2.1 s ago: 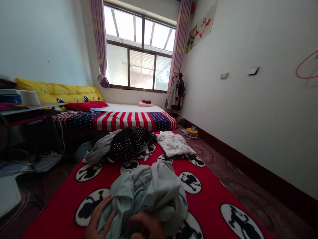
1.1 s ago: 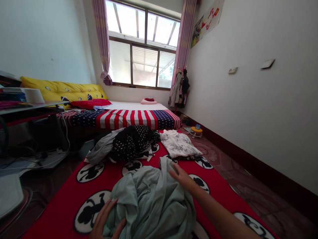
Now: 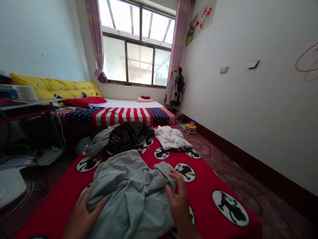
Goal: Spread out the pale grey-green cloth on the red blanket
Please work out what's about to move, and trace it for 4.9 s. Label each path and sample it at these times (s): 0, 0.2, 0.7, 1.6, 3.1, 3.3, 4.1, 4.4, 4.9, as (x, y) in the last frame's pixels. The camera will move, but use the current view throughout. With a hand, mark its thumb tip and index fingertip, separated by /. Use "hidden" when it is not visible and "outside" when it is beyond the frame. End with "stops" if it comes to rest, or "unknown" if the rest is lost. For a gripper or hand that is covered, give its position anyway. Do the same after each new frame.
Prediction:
pale grey-green cloth: (133, 196) (135, 191) (131, 199) (129, 210) (123, 217) (120, 222) (168, 178) (173, 179) (172, 175)
left hand: (105, 194)/(97, 184) (116, 201)/(111, 187) (84, 202)/(89, 199) (95, 209)/(93, 204) outside outside (89, 196)/(83, 183) (126, 203)/(125, 189) (133, 196)/(134, 185)
right hand: (166, 188)/(167, 176) (129, 236)/(135, 189) (151, 202)/(149, 200) (151, 197)/(150, 180) (155, 192)/(154, 182) (151, 199)/(148, 181) (193, 173)/(186, 170) (195, 185)/(203, 179) (158, 196)/(160, 182)

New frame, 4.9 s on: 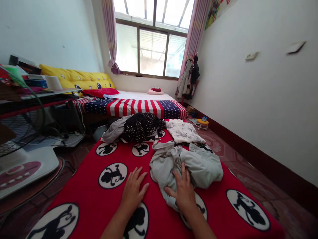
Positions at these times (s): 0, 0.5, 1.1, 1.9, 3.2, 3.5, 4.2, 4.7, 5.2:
pale grey-green cloth: (185, 168) (184, 168) (184, 168) (148, 165) (163, 169) (169, 171) (180, 187) (175, 193) (155, 181)
right hand: (170, 185)/(172, 173) (177, 181)/(175, 180) (174, 173)/(178, 161) (156, 174)/(160, 160) (194, 174)/(193, 171) (196, 184)/(203, 173) (209, 179)/(200, 178) (203, 184)/(201, 175) (195, 151)/(200, 146)

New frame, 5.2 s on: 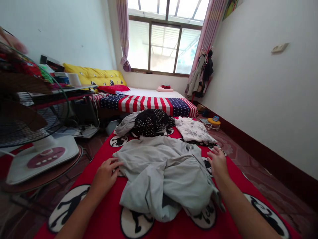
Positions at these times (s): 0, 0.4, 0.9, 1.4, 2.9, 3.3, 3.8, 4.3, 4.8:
pale grey-green cloth: (164, 174) (162, 174) (162, 172) (166, 175) (164, 183) (160, 182) (154, 177) (154, 178) (157, 178)
left hand: (119, 166)/(124, 163) (128, 167)/(129, 163) (143, 206)/(147, 190) (129, 176)/(136, 166) (140, 158)/(134, 145) (137, 158)/(141, 153) (125, 160)/(128, 155) (125, 160)/(127, 154) (123, 160)/(125, 154)
right hand: (206, 149)/(211, 145) (197, 189)/(192, 182) (156, 229)/(155, 197) (206, 209)/(201, 201) (196, 205)/(195, 187) (197, 190)/(194, 181) (189, 169)/(182, 160) (178, 171)/(172, 168) (197, 192)/(198, 186)

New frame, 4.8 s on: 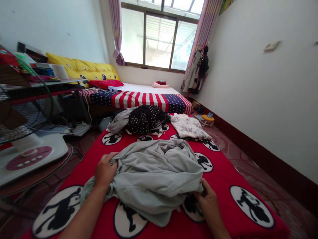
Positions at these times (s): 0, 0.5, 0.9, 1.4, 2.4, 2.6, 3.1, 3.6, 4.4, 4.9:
pale grey-green cloth: (152, 176) (150, 187) (146, 193) (151, 193) (150, 171) (150, 171) (160, 172) (156, 158) (157, 161) (151, 183)
left hand: (116, 159)/(118, 153) (100, 155)/(100, 148) (121, 158)/(121, 151) (134, 159)/(135, 158) (102, 204)/(110, 182) (105, 194)/(113, 179) (88, 190)/(94, 180) (89, 163)/(88, 159) (134, 172)/(133, 174) (122, 165)/(122, 157)
right hand: (191, 188)/(193, 182) (218, 189)/(220, 187) (196, 171)/(202, 156) (199, 170)/(199, 164) (178, 211)/(173, 192) (180, 202)/(173, 189) (229, 179)/(224, 175) unknown

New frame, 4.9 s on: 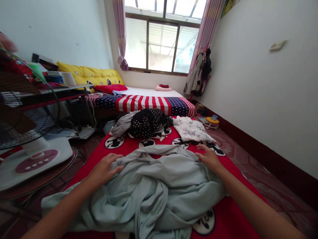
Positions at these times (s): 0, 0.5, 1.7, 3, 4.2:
pale grey-green cloth: (152, 189) (151, 191) (152, 181) (148, 183) (145, 184)
left hand: (123, 170)/(123, 161) (116, 155)/(121, 151) outside (128, 148)/(123, 139) outside/(130, 216)
right hand: (194, 153)/(195, 148) (187, 157)/(187, 155) outside/(183, 238) (169, 134)/(171, 130) (214, 199)/(209, 187)

